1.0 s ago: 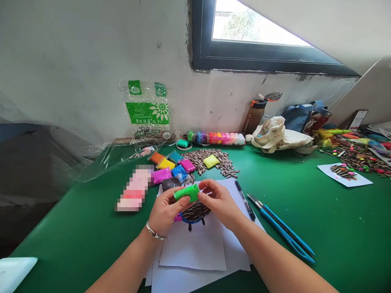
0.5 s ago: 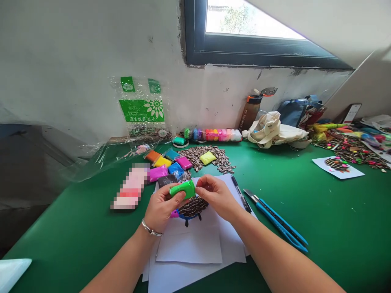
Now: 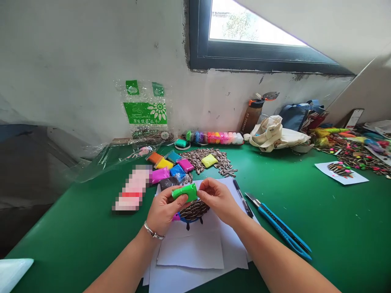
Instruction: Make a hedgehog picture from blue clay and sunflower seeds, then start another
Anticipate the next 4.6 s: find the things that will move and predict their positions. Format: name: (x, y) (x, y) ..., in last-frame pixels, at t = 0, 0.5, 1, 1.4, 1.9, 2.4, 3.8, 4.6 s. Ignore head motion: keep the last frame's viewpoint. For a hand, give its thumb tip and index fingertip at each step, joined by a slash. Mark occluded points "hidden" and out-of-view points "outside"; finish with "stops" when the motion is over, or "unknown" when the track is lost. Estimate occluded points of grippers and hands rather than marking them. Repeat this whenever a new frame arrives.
right hand: (199, 193)/(200, 193) (197, 196)/(201, 198) (196, 194)/(199, 197) (198, 196)/(199, 199) (196, 198)/(193, 202) (197, 199)/(189, 191) (196, 200)/(192, 194) (197, 199)/(191, 199)

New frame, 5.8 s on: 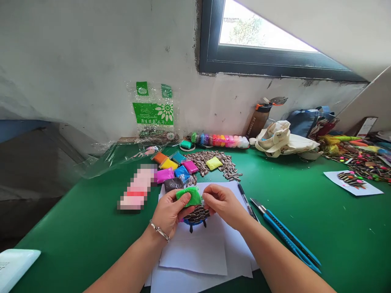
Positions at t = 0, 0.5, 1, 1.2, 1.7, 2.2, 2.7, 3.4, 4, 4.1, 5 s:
green clay packet: (189, 196) (187, 194) (183, 191) stops
left hand: (193, 194)/(189, 192) (189, 192)/(186, 190) (182, 190)/(182, 188) stops
right hand: (204, 196)/(205, 202) (206, 191)/(202, 192) (208, 186)/(204, 185) (208, 185)/(208, 197) (209, 185)/(212, 196) (212, 184)/(216, 194) (212, 184)/(211, 188) (205, 198)/(200, 201) (194, 210)/(195, 214) (194, 212)/(193, 214) (204, 212)/(202, 221)

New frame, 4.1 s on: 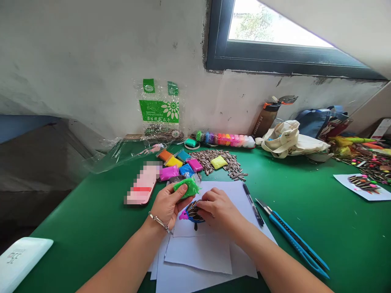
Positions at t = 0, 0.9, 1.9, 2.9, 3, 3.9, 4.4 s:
green clay packet: (187, 188) (188, 189) (193, 193) stops
left hand: (188, 186)/(187, 183) (189, 187)/(188, 184) (195, 191)/(194, 189) (198, 192)/(194, 190) stops
right hand: (200, 209)/(198, 211) (209, 210)/(208, 219) (211, 197)/(206, 190) (206, 201)/(201, 202) (206, 202)/(201, 200) (204, 201)/(205, 201) (205, 202)/(205, 192)

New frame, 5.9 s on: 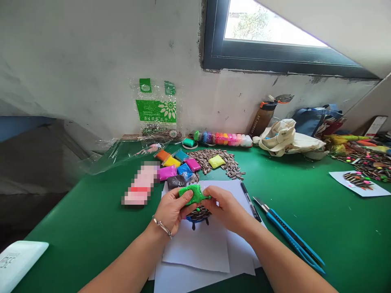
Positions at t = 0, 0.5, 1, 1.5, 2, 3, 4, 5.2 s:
green clay packet: (192, 194) (191, 192) (190, 192) (187, 189) stops
left hand: (194, 192)/(193, 190) (194, 190)/(191, 189) (192, 189)/(189, 187) (188, 187)/(185, 186) stops
right hand: (206, 202)/(209, 206) (204, 198)/(207, 198) (208, 194)/(212, 197) (212, 187)/(211, 185) (213, 186)/(210, 191) (210, 193)/(213, 200) (213, 202)/(203, 202) (214, 194)/(209, 199)

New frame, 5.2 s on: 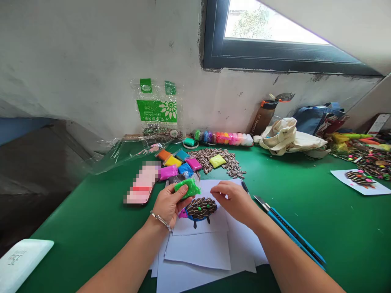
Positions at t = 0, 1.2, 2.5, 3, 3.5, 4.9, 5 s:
green clay packet: (188, 188) (192, 194) (192, 191) (188, 188) (187, 188) (188, 184) (187, 184)
left hand: (188, 187)/(186, 185) (195, 192)/(193, 190) (192, 190)/(192, 188) (187, 187)/(187, 185) (187, 186)/(186, 185) (188, 185)/(186, 177) (189, 186)/(186, 177)
right hand: (215, 193)/(210, 198) (208, 201)/(202, 204) (205, 201)/(210, 201) (213, 186)/(217, 188) (213, 183)/(213, 192) (214, 186)/(212, 184) (213, 187)/(211, 185)

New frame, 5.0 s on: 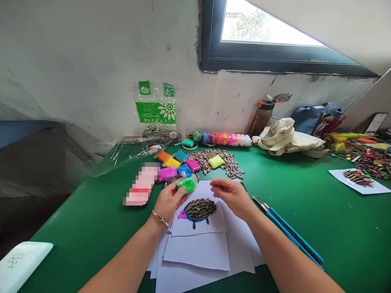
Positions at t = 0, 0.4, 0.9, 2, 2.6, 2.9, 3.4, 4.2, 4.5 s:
left hand: (188, 187)/(185, 178) (189, 190)/(185, 181) (185, 190)/(180, 176) (193, 219)/(195, 202) stops
right hand: (212, 188)/(210, 186) (212, 189)/(212, 192) (215, 184)/(214, 189) (210, 195)/(205, 199) (207, 200)/(202, 203) (205, 203)/(204, 206) (209, 201)/(203, 205) (210, 203)/(201, 207) (211, 201)/(202, 203)

